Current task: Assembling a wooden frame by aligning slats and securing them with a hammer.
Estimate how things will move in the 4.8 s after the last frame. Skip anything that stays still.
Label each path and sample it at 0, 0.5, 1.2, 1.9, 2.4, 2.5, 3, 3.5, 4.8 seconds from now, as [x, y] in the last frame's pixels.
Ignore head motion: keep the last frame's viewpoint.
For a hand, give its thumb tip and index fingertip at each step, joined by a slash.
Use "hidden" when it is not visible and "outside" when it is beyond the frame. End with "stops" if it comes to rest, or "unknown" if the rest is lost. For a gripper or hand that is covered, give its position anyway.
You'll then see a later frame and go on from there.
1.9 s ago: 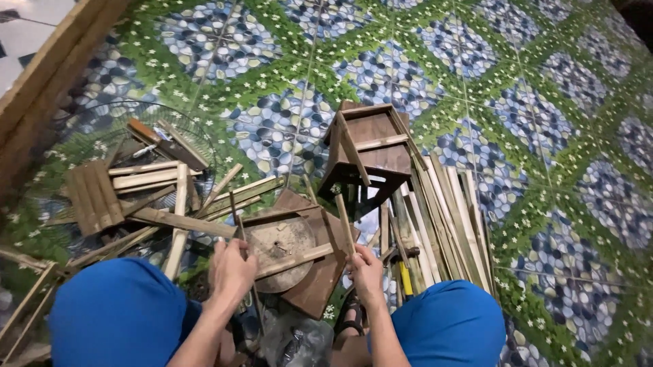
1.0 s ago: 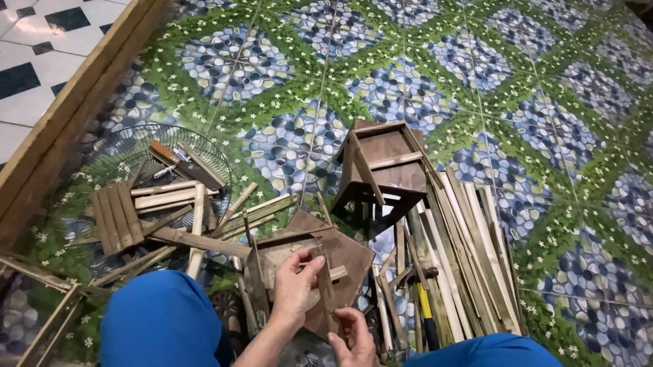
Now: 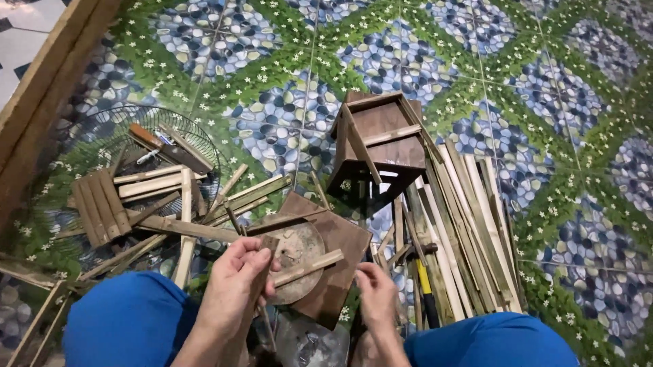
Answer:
short wooden slat: [254, 291] [245, 303] [278, 268] [291, 269] [294, 259] [291, 255] hidden hidden [305, 319]
yellow-handled hammer: [423, 277] [423, 277] [423, 277] [423, 277] [423, 277] [423, 277] [423, 277] [414, 278] [375, 273]
left hand: [270, 249]/[272, 247] [262, 256]/[262, 256] [287, 265]/[294, 253] [294, 269]/[297, 269] [300, 257]/[304, 240] [302, 250]/[302, 240] [307, 257]/[306, 248] [312, 266]/[303, 248] [304, 296]/[313, 307]
right hand: [357, 271]/[353, 266] [296, 257]/[299, 256] [301, 254]/[298, 254] [311, 259]/[304, 258] [325, 237]/[329, 235] [375, 237]/[375, 237] [406, 292]/[429, 289] [406, 286]/[415, 296] [369, 297]/[367, 304]

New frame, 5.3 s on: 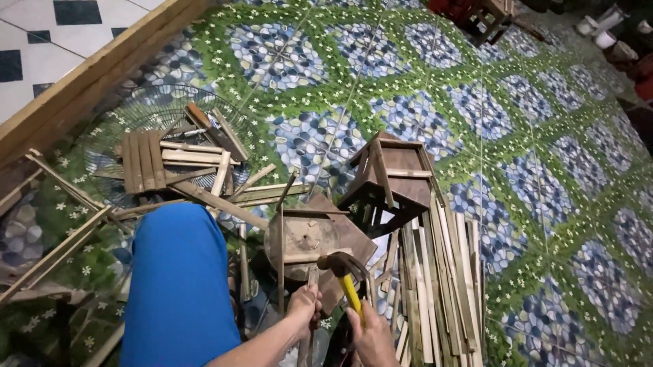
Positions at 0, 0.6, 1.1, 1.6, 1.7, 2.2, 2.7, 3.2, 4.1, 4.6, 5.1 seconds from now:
short wooden slat: [309, 311] [309, 307] [306, 314] [303, 317] [296, 315] [309, 283] [320, 278] [341, 286] [368, 271] [397, 274] [391, 258]
yellow-handled hammer: [350, 293] [348, 290] [342, 292] [344, 292] [353, 289] [393, 265] [386, 304] [382, 300] stops
partly assembled wooden slat frame: [298, 245] [298, 245] [298, 245] [298, 245] [298, 245] [298, 245] [298, 245] [298, 245] [309, 241] [328, 248] [333, 251]
left hand: [314, 287]/[320, 298] [312, 286]/[318, 298] [311, 280]/[318, 299] [308, 291]/[314, 297] [306, 288]/[312, 299] [310, 285]/[308, 294] [324, 269]/[331, 276] [351, 250]/[348, 257] [306, 235]/[314, 231] [280, 252]/[277, 238] [298, 255]/[301, 257]
right hand: [348, 311]/[353, 315] [347, 311]/[355, 311] [343, 311]/[352, 317] [344, 311]/[352, 315] [348, 306]/[355, 311] [383, 272]/[382, 278] [384, 296]/[389, 297] [349, 277]/[351, 265] [356, 260]/[359, 256] [385, 261]/[387, 252] [380, 261]/[381, 259]

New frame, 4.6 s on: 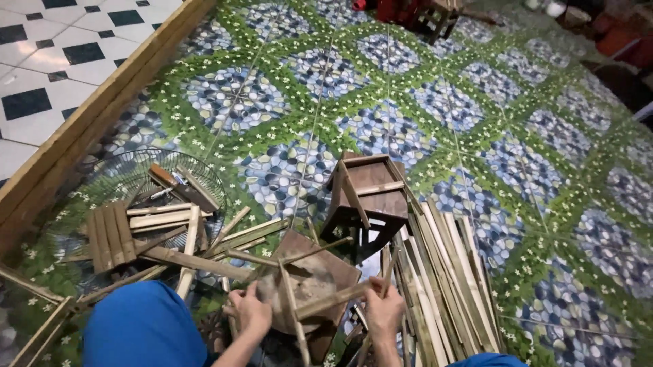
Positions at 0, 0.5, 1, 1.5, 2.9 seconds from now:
short wooden slat: [380, 301] [367, 287] [347, 300] [344, 294] [337, 304]
partly assembled wooden slat frame: [301, 291] [309, 291] [306, 305] [304, 297] [298, 300]
left hand: [261, 300]/[257, 284] [278, 301]/[283, 301] [305, 308]/[311, 283] [314, 248]/[320, 243] [306, 250]/[307, 259]
right hand: [365, 289]/[366, 278] [356, 292]/[357, 290] [333, 308]/[339, 309] [333, 308]/[341, 310] [326, 310]/[328, 309]

